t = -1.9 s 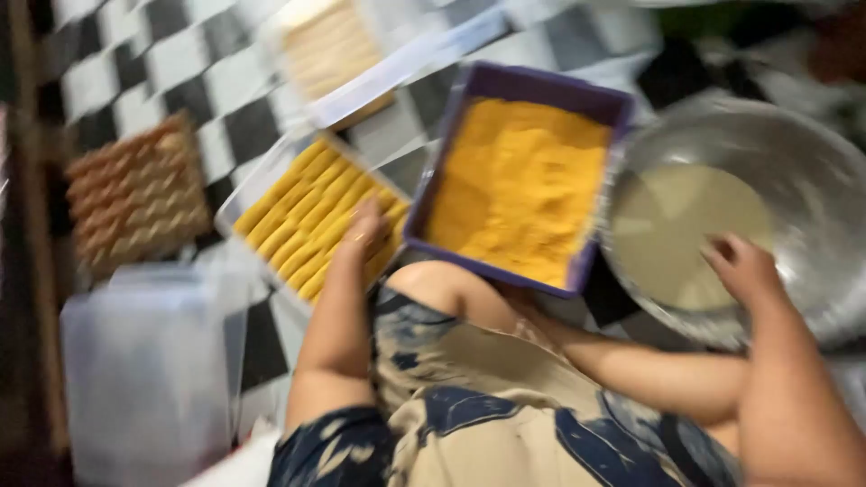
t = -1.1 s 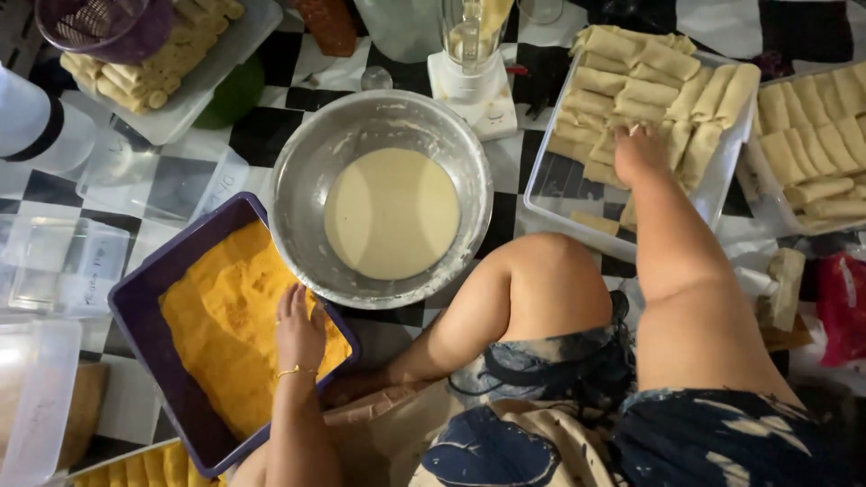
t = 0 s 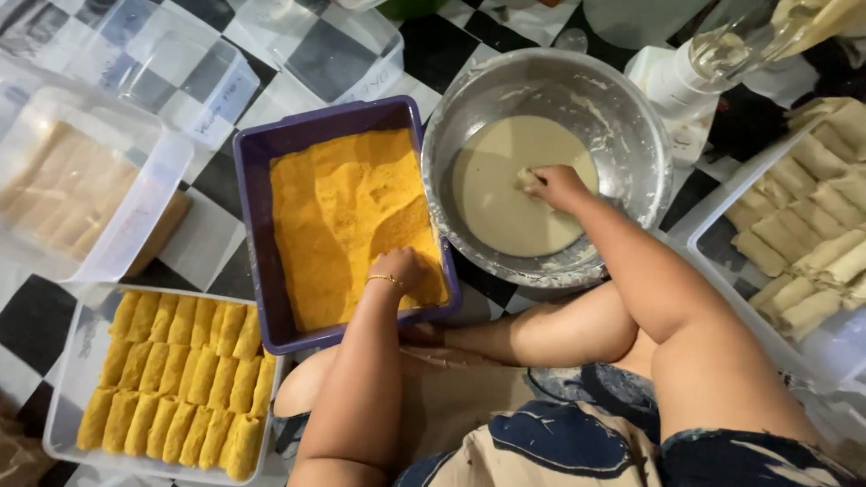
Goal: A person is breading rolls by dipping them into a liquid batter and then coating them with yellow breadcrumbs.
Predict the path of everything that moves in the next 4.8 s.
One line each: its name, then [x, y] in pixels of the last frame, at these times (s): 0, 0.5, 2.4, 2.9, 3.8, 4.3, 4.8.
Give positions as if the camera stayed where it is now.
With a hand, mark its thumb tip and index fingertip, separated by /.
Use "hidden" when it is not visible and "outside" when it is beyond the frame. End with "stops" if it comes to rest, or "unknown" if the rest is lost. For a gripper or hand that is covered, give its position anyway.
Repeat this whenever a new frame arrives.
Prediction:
filled wrapper roll: [529, 180] [556, 163] hidden hidden hidden [379, 176] [357, 163]
filled wrapper roll: hidden hidden [834, 162] [588, 159] [590, 156] [584, 133] [442, 223]
left hand: [429, 270]/[406, 264] [415, 253]/[396, 228] unknown
right hand: [527, 190]/[530, 175] [546, 142]/[548, 141] [841, 160]/[832, 162] [585, 167]/[587, 165] [578, 149]/[578, 147] [564, 168]/[569, 124] [632, 130]/[625, 117]

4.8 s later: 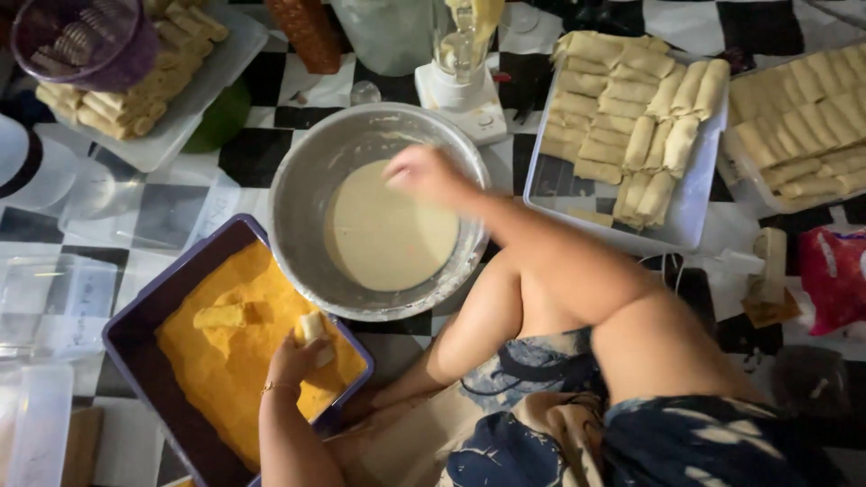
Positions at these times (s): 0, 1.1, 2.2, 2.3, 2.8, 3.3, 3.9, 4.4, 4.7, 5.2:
filled wrapper roll: [313, 334] [295, 339] [218, 276] stops
filled wrapper roll: hidden [396, 184] [326, 223] [290, 303] [275, 332] [292, 345] [294, 363] [209, 323] [217, 288] [217, 288]
filled wrapper roll: hidden hidden hidden hidden hidden [654, 148] [394, 194] [377, 225] [392, 209] [357, 218]
left hand: [332, 343]/[303, 338] [303, 333]/[290, 338] [304, 341]/[289, 354] [283, 333]/[287, 348] [295, 336]/[278, 350] [277, 337]/[277, 331] [296, 343]/[281, 355] [209, 345]/[189, 351] [249, 324]/[236, 322] [298, 349]/[268, 359]
right hand: [406, 183]/[393, 177] [406, 181]/[407, 176] [342, 256]/[315, 232] [313, 312]/[285, 301] [493, 151]/[491, 141] [647, 163]/[673, 150] [403, 205]/[397, 190] [367, 220]/[366, 213] [380, 183]/[363, 208] [349, 233]/[342, 202]

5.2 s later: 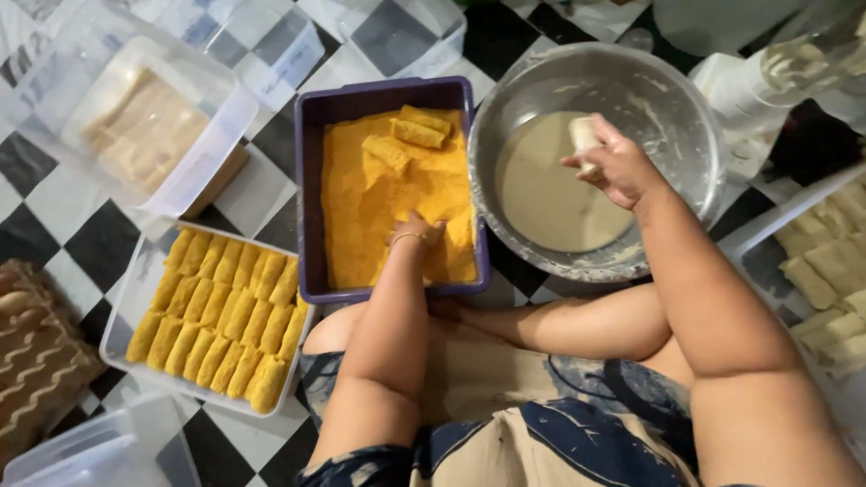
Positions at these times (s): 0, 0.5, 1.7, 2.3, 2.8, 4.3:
filled wrapper roll: [586, 145] [444, 209] [440, 214] [434, 174] [417, 132] [417, 132]
filled wrapper roll: hidden hidden [839, 228] [591, 175] [602, 159] [438, 206]
left hand: [445, 220]/[413, 211] [469, 222]/[446, 213] [467, 207]/[447, 208] [453, 182]/[437, 169] [448, 194]/[431, 186] [675, 341]/[707, 284]
right hand: [580, 153]/[591, 120] [565, 157]/[560, 152] [849, 189]/[844, 178] [591, 185]/[600, 164] [595, 145]/[593, 152] [843, 241]/[865, 232]

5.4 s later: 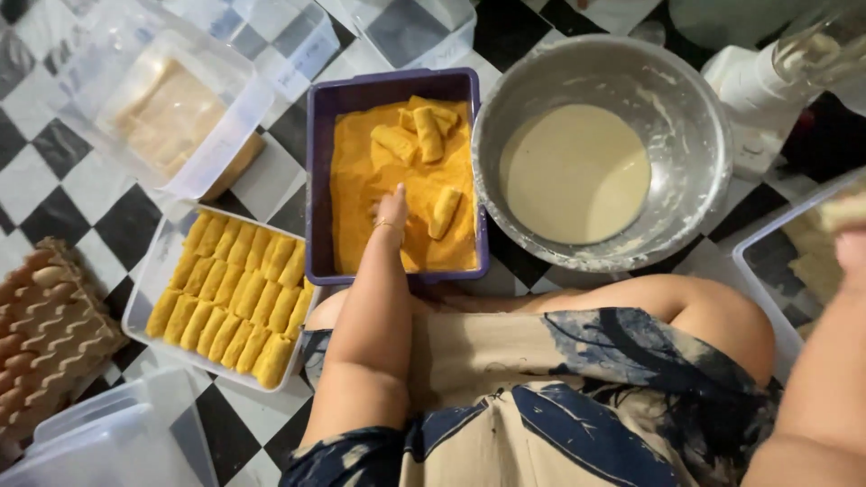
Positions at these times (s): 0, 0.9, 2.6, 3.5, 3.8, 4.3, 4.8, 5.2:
filled wrapper roll: [442, 212] [403, 145] [391, 125] stops
filled wrapper roll: [842, 212] [620, 166] [434, 199] [454, 135] stops
filled wrapper roll: hidden hidden outside [640, 160] [620, 161] [460, 235] [448, 218] [446, 211]
left hand: [407, 182]/[398, 195] [417, 170]/[395, 157] [443, 215]/[430, 212] [447, 178]/[423, 158] [457, 216]/[425, 192] [462, 208]/[459, 211] [422, 187]/[404, 196] [461, 229]/[445, 226]
right hand: outside/[849, 180] [622, 145]/[602, 151] outside [633, 139]/[626, 146] [591, 154]/[602, 153] [507, 192]/[502, 190] outside outside

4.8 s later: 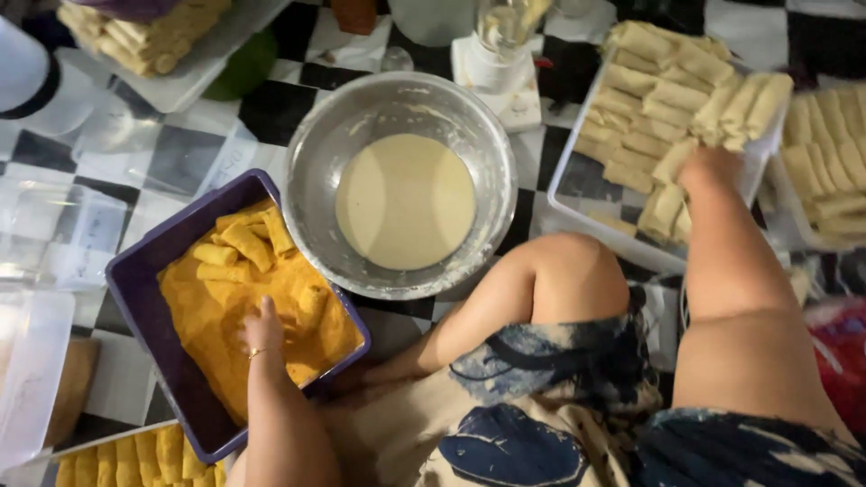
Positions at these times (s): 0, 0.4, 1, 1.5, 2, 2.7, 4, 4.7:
filled wrapper roll: [310, 306] [299, 305] [273, 311] [286, 304] [188, 288] hidden [214, 269] [214, 269]
filled wrapper roll: hidden hidden hidden [449, 141] [419, 188] [305, 312] [301, 285] [238, 242]
filled wrapper roll: hidden hidden hidden hidden hidden hidden [547, 133] [415, 185]
left hand: [265, 296]/[255, 312] [321, 313]/[307, 318] [265, 312]/[276, 320] [285, 316]/[278, 309] [213, 293]/[196, 295] [291, 292]/[303, 299] [303, 292]/[289, 296] [212, 275]/[178, 270]
right hand: [688, 162]/[703, 149] [695, 165]/[721, 153] [665, 184]/[695, 167] [444, 150]/[448, 146] [404, 200]/[407, 183] [294, 332]/[296, 320] [519, 122]/[515, 112] [388, 184]/[399, 177]

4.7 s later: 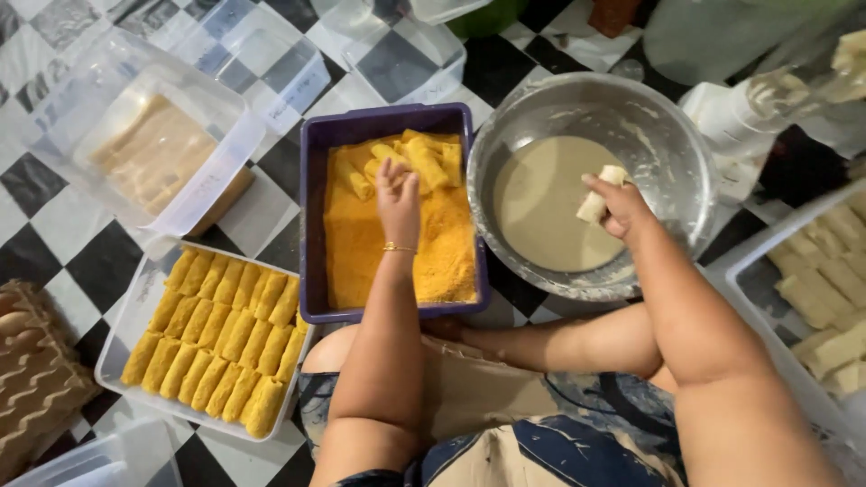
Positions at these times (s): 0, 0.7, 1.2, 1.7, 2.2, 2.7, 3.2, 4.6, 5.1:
filled wrapper roll: [424, 162] [438, 153] stops
filled wrapper roll: [601, 193] [598, 178] [604, 171] [442, 244] [433, 245] [441, 236] [442, 241] [363, 222] [363, 222]
filled wrapper roll: hidden hidden hidden hidden hidden [819, 297] [586, 195] [439, 248] [416, 229]
left hand: [417, 178]/[393, 160] [435, 237]/[425, 228] [456, 251]/[426, 234] [457, 249]/[438, 251] [408, 229]/[392, 244] [443, 253]/[433, 231] [459, 259]/[445, 247] [439, 228]/[427, 231] [396, 206]/[403, 211]
right hand: [587, 180]/[595, 179] [617, 147]/[578, 161] [611, 145]/[593, 153] [486, 208]/[484, 204] [845, 359]/outside [821, 274]/[819, 269] [589, 211]/[597, 193] [775, 205]/[777, 188] unknown

